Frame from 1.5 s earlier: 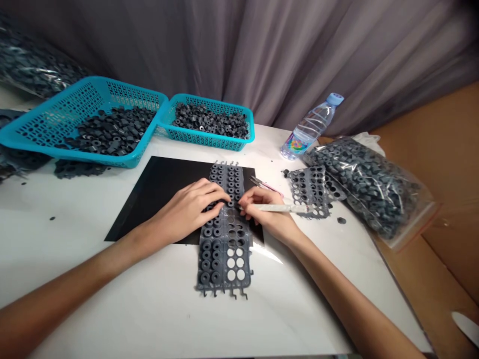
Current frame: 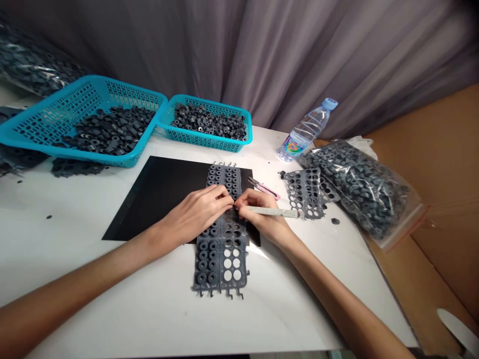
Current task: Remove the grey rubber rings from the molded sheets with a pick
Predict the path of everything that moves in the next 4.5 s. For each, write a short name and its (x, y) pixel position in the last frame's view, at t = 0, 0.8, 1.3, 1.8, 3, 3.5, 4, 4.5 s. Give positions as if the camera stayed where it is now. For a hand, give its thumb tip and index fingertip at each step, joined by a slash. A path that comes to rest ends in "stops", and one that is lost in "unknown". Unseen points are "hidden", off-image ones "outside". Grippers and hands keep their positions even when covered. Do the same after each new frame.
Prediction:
long grey molded rubber ring sheet: (222, 225) (226, 222) (234, 230) (227, 222) stops
white-handled pick: (267, 210) (281, 207) (296, 202) (280, 208) (271, 208) (271, 208) (271, 208) (270, 212)
right hand: (241, 210)/(241, 210) (246, 205)/(247, 207) (259, 202)/(263, 203) (247, 202)/(246, 202) (242, 205)/(239, 204) (242, 205)/(241, 205) (242, 205)/(241, 204) (238, 205)/(241, 209)

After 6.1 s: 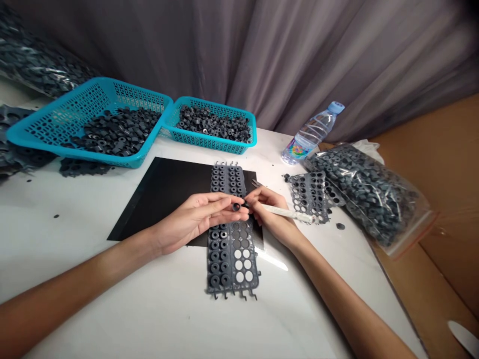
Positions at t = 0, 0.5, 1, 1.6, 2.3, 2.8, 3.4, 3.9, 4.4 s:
long grey molded rubber ring sheet: (230, 225) (230, 225) (230, 225) (228, 224) (219, 234) stops
white-handled pick: (281, 211) (280, 211) (280, 212) (291, 207) (289, 210) (288, 211) (277, 210) (270, 208) (272, 208)
small grey rubber ring: (236, 207) (233, 199) (119, 120) hidden hidden hidden hidden hidden hidden
left hand: (231, 198)/(243, 201) (226, 190)/(238, 190) (120, 118)/(120, 114) (224, 228)/(231, 195) (223, 239)/(236, 219) (224, 243)/(236, 225) (230, 205)/(235, 200) (234, 204)/(239, 204) (232, 205)/(238, 205)

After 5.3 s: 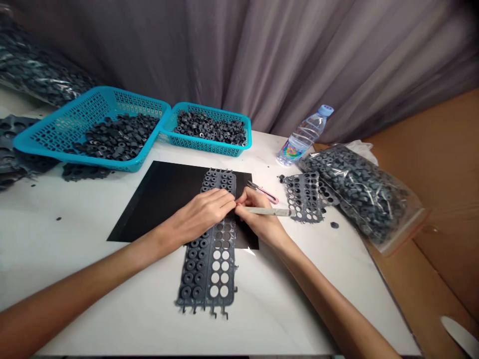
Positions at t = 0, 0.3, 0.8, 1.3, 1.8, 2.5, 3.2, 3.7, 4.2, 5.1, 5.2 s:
long grey molded rubber ring sheet: (213, 234) (215, 229) (215, 231) (217, 231) (218, 227) stops
white-handled pick: (263, 210) (262, 211) (292, 203) (296, 201) (273, 206) (269, 206) stops
small grey rubber ring: (229, 206) (229, 206) (229, 206) (229, 206) (229, 206) (229, 206) (229, 206) (232, 201) (231, 196) (228, 183) (232, 193)
left hand: (225, 206)/(232, 210) (229, 197)/(230, 201) (230, 206)/(235, 203) (232, 209)/(238, 209) (230, 200)/(239, 198) (229, 200)/(238, 198) (231, 202)/(236, 199) (232, 201)/(235, 199) (231, 202)/(235, 198) (228, 180)/(230, 182) (231, 192)/(234, 191)
right hand: (236, 207)/(241, 208) (235, 207)/(240, 208) (259, 194)/(260, 195) (260, 194)/(262, 193) (246, 200)/(245, 201) (242, 201)/(242, 202) (242, 201)/(241, 202) (243, 202)/(241, 202) (241, 206)/(241, 205) (241, 205)/(240, 204) (244, 202)/(242, 201)

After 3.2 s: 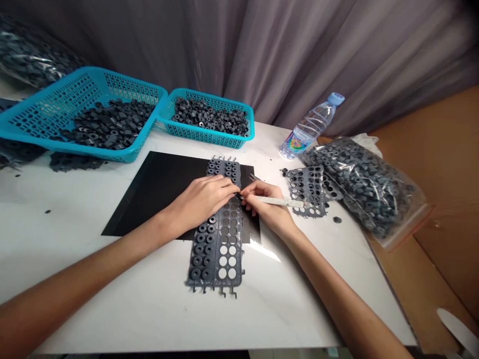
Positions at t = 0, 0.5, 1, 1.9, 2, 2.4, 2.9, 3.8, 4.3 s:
white-handled pick: (274, 200) (273, 201) (271, 203) (270, 202) (272, 201) (282, 209) (276, 216) (278, 231) (343, 187)
small grey rubber ring: (237, 195) (237, 195) (235, 189) (231, 175) (236, 187) (242, 199) (241, 194) (241, 192) hidden
left hand: (233, 196)/(238, 192) (234, 195)/(237, 192) (233, 195)/(236, 192) (231, 172)/(232, 175) (233, 185)/(237, 185) (239, 195)/(250, 195) (238, 191)/(250, 190) (240, 191)/(243, 194) (220, 186)/(224, 185)
right hand: (244, 194)/(243, 195) (245, 195)/(243, 195) (243, 200)/(243, 199) (243, 199)/(242, 198) (246, 196)/(245, 195) (255, 187)/(251, 189) (251, 192)/(246, 193) (245, 206)/(242, 196) (330, 174)/(329, 177)

